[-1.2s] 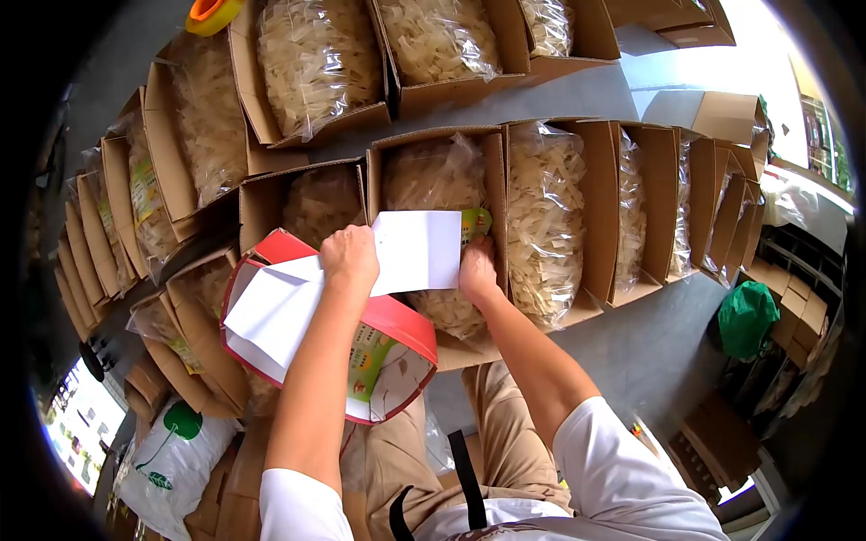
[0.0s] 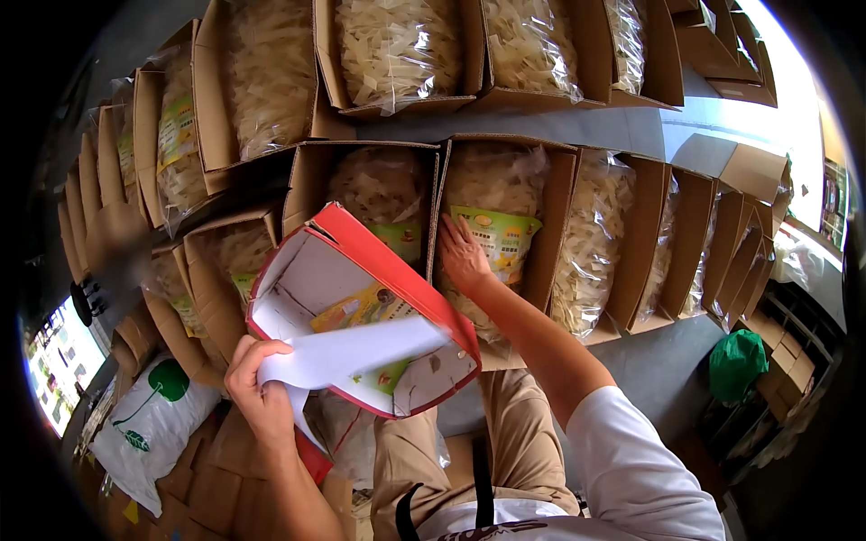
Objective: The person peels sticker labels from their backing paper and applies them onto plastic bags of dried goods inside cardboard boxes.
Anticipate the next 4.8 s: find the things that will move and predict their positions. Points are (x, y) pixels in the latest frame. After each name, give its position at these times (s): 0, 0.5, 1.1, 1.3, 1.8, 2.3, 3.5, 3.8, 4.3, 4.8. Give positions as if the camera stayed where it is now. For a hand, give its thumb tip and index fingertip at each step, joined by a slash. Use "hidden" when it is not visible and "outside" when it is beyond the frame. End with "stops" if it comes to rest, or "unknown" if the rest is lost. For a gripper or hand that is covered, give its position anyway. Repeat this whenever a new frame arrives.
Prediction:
white backing paper: (345, 354) (373, 427) (330, 297) (318, 292) (328, 286) stops
green and yellow sticker label: (379, 314) (379, 314) (379, 314) (379, 314) (389, 325) (463, 405) (601, 482) (601, 489) (584, 507) outside
left hand: (276, 364)/(281, 352) (337, 403)/(344, 399) (310, 246)/(304, 254) (368, 276)/(328, 245) (359, 359)/(352, 335) (501, 459)/(485, 453) (640, 520)/(643, 509) (636, 516)/(635, 508) outside outside
right hand: (450, 257)/(438, 231) (378, 441)/(368, 400) (397, 304)/(388, 283) (415, 344)/(412, 334) (424, 359)/(409, 339) (503, 450)/(500, 436) (648, 528)/(658, 519) (650, 532)/(654, 522) (607, 530)/(597, 530) outside

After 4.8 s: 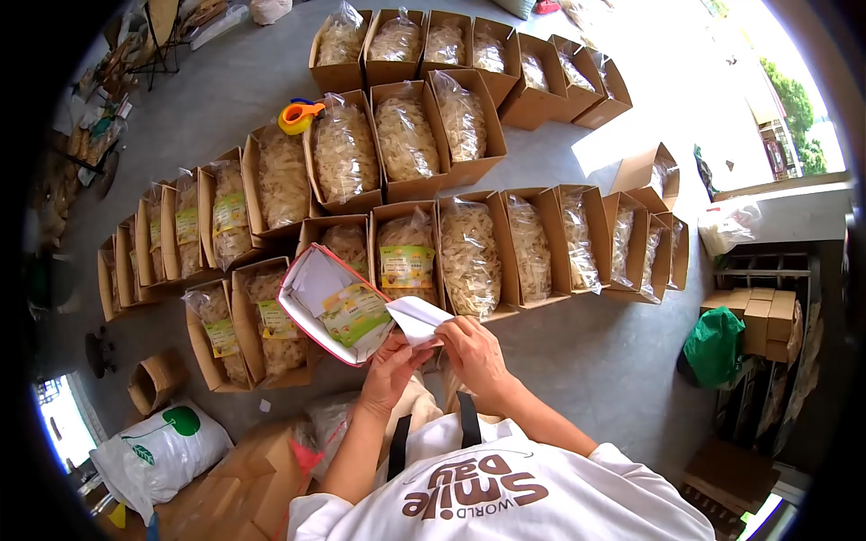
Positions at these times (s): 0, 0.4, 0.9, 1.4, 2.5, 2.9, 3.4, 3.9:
green and yellow sticker label: (421, 321) (422, 322) (501, 250) (488, 252) (470, 259) (461, 259) stops
white backing paper: (417, 319) (444, 279) (459, 257) (458, 250) (427, 315) (361, 336) (310, 282) (314, 280)
left hand: (410, 349)/(418, 342) (418, 328)/(432, 316) (432, 260)/(426, 264) (433, 256)/(429, 259) (418, 342)/(411, 347) (345, 345)/(342, 347) (305, 295)/(283, 287) (369, 322)/(364, 312)
right hand: (442, 344)/(443, 334) (471, 316)/(473, 311) (517, 252)/(515, 242) (497, 269)/(496, 253) (452, 296)/(444, 284) (385, 305)/(372, 293) (369, 299)/(369, 297) (384, 321)/(376, 312)

